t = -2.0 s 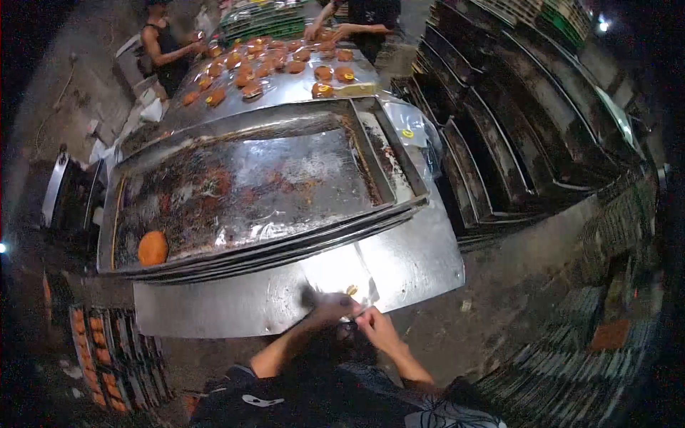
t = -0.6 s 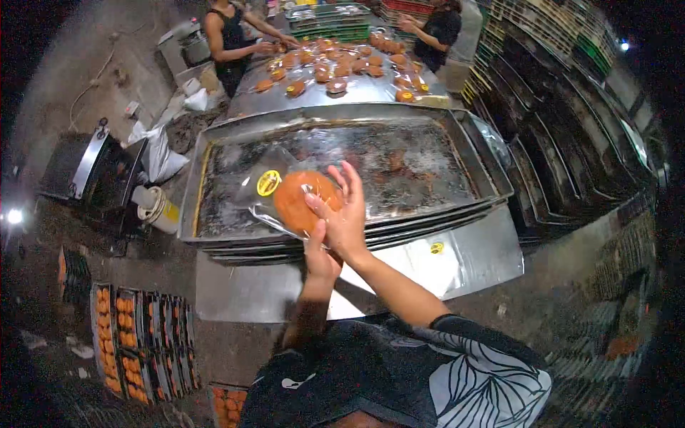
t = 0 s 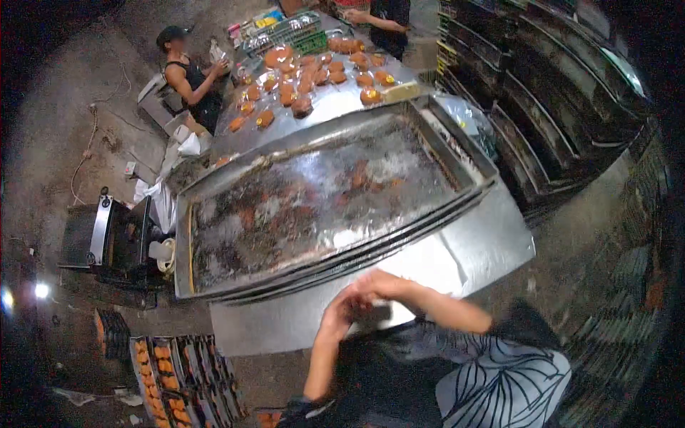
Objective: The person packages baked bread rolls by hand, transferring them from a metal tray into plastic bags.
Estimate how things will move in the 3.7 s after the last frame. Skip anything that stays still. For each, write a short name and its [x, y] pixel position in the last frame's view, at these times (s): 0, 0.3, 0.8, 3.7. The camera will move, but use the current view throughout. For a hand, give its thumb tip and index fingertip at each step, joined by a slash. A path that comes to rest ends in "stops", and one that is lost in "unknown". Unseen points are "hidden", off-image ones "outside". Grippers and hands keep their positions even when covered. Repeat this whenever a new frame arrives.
left hand: [348, 290]/[358, 286] [320, 295]/[340, 290] [316, 277]/[336, 266] unknown
right hand: [353, 289]/[349, 292] [397, 255]/[383, 253] [412, 264]/[396, 269] unknown

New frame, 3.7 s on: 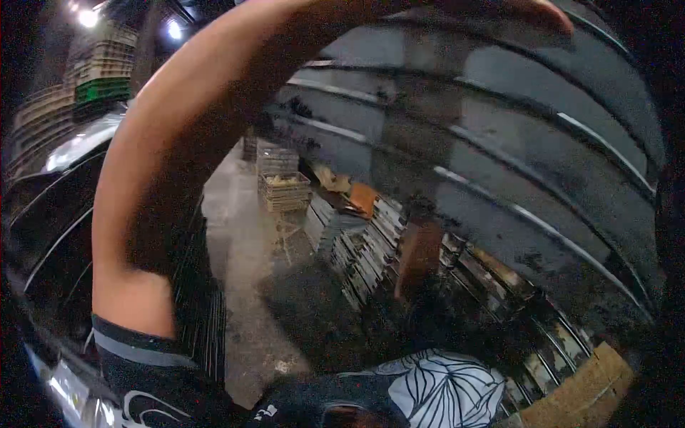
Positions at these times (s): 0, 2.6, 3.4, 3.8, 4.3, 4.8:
stack of empty metal baking trays: [471, 139] hidden [469, 122] [458, 113] [464, 110] [465, 114]

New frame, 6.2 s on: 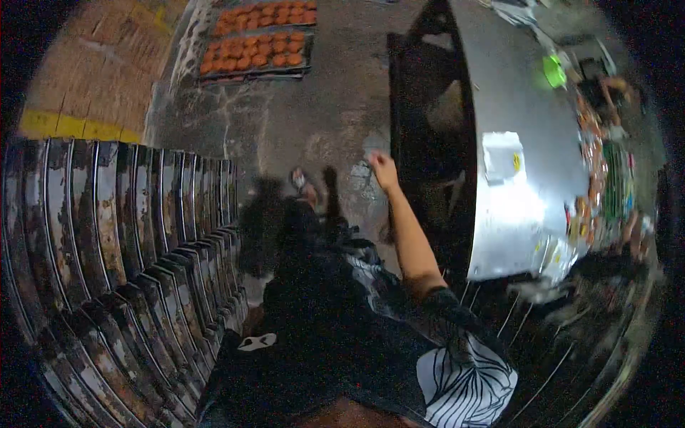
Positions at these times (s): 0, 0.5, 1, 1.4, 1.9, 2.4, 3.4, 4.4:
metal baking tray of bread rolls: [255, 56] [255, 56] [255, 56] [258, 57] [275, 44] [302, 5] outside [430, 50]
left hand: [242, 295]/[240, 296] [205, 182]/[206, 187] [184, 127]/[187, 133] [195, 111]/[202, 114] [220, 77]/[226, 79] [223, 33]/[227, 35] outside [368, 13]/[374, 15]
right hand: [370, 161]/[372, 162] [358, 109]/[350, 112] [270, 76]/[267, 80] [269, 80]/[268, 81] [285, 55]/[283, 57] [299, 9]/[296, 10] [409, 3]/[402, 5] [371, 29]/[373, 38]

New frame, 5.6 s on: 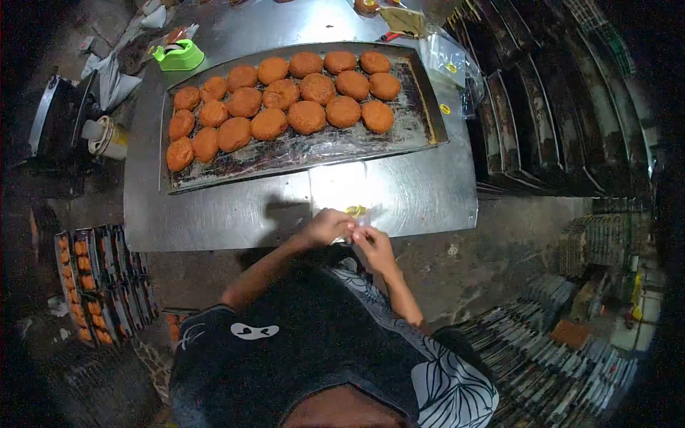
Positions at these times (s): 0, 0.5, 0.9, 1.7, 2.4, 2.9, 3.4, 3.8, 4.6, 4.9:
round bread roll: [306, 117] [306, 117] [306, 117] [305, 113] [268, 159] outside hidden hidden hidden hidden
round bread roll: [377, 116] [377, 116] [377, 116] [377, 116] [377, 116] [377, 116] [377, 116] [382, 113] [293, 167] outside
clear plastic bag with yellow label: [351, 218] [335, 204] [332, 200] [191, 173] [268, 152] outside hidden hidden hidden hidden
clear plastic bag with yellow label: hidden hidden hidden hidden hidden [356, 217] [389, 176] [264, 177] [295, 168] outside
left hand: [352, 228]/[351, 227] [343, 225]/[341, 218] [339, 219]/[341, 215] [169, 178]/[179, 168] [269, 168]/[287, 173] [339, 209]/[340, 211] [397, 203]/[396, 200] [265, 177]/[268, 170] [315, 179]/[327, 173] [343, 225]/[338, 219]
right hand: [355, 238]/[357, 236] [356, 226]/[363, 230] [347, 221]/[349, 220] [304, 125]/[301, 110] [274, 182]/[314, 149] [353, 227]/[350, 224] [395, 180]/[380, 178] [370, 123]/[381, 107] [319, 170]/[316, 147] [311, 111]/[312, 78]

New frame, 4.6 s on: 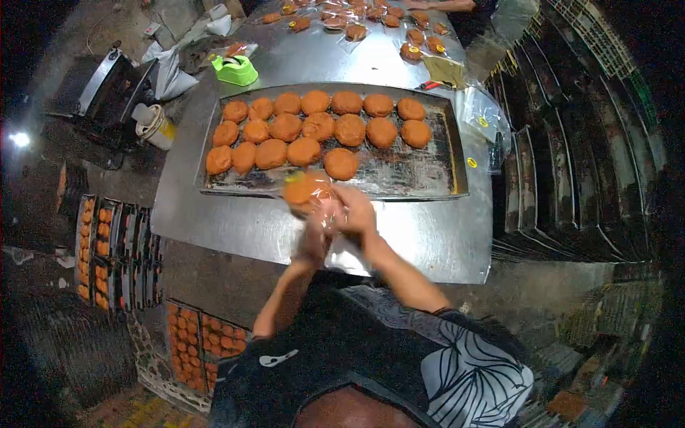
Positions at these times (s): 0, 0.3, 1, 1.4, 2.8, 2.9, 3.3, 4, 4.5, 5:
round bread roll: [307, 193] outside hidden hidden hidden hidden hidden hidden hidden hidden
round bread roll: [304, 152] [304, 152] [304, 152] [301, 151] [292, 200] [333, 202] hidden hidden hidden hidden
round bread roll: [340, 164] [340, 164] [340, 164] [340, 164] [340, 164] [340, 164] [340, 164] [340, 164] [257, 171] [315, 191]
clear plastic bag with yellow label: [310, 195] outside hidden hidden hidden hidden hidden hidden hidden hidden
clear plastic bag with yellow label: hidden hidden [345, 193] [216, 182] [283, 202] [324, 201] hidden hidden hidden hidden
clear plastic bag with yellow label: hidden hidden hidden hidden hidden hidden [350, 235] [293, 185] [236, 167] [318, 186]
left hand: [327, 208]/[340, 205] [353, 258]/[350, 252] [360, 226]/[360, 222] [215, 182]/[220, 176] [297, 240]/[302, 232] [327, 266]/[328, 256] [348, 250]/[351, 248] [296, 194]/[307, 192] [231, 168]/[250, 158] [333, 245]/[338, 244]
right hand: [331, 200]/[332, 180] [333, 146]/[337, 118] [382, 197]/[367, 194] [286, 173]/[283, 154] [305, 206]/[314, 192] [330, 169]/[337, 157] [342, 275]/[343, 271] [331, 197]/[312, 192] [262, 191]/[263, 150] [330, 173]/[334, 161]

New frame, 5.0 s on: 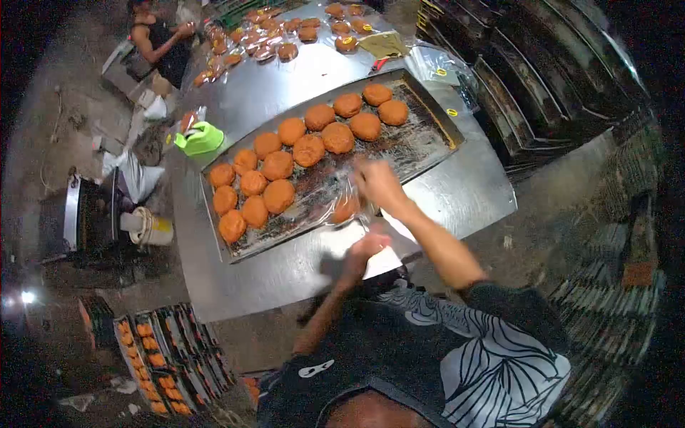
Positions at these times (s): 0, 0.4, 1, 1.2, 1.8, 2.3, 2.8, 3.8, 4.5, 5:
round bread roll: [253, 183] [253, 183] [253, 183] [253, 183] [276, 180] [241, 213] [353, 164] hidden hidden hidden
round bread roll: [278, 196] [278, 196] [278, 196] [278, 196] [278, 196] [278, 196] [278, 196] [278, 196] [265, 210] [335, 200]
clear plastic bag with yellow label: hidden [393, 245] [364, 176] [252, 235] [222, 226] [214, 202] [351, 163] hidden hidden hidden
clear plastic bag with yellow label: hidden hidden hidden hidden hidden hidden hidden [344, 173] [234, 220] [334, 196]
left hand: [380, 246]/[383, 243] [388, 240]/[388, 237] [372, 223]/[368, 211] [251, 232]/[253, 225] [220, 227]/[221, 224] [216, 213]/[225, 197] [381, 246]/[378, 239] [347, 217]/[344, 210] [238, 228]/[234, 212] [370, 244]/[372, 238]
right hand: [351, 184]/[348, 172] [405, 260]/[400, 259] [388, 179]/[365, 175] [264, 231]/[258, 226] [271, 192]/[260, 170] [240, 221]/[217, 183] [338, 140]/[336, 127] [366, 185]/[345, 185] [269, 214]/[276, 180] [321, 158]/[324, 155]

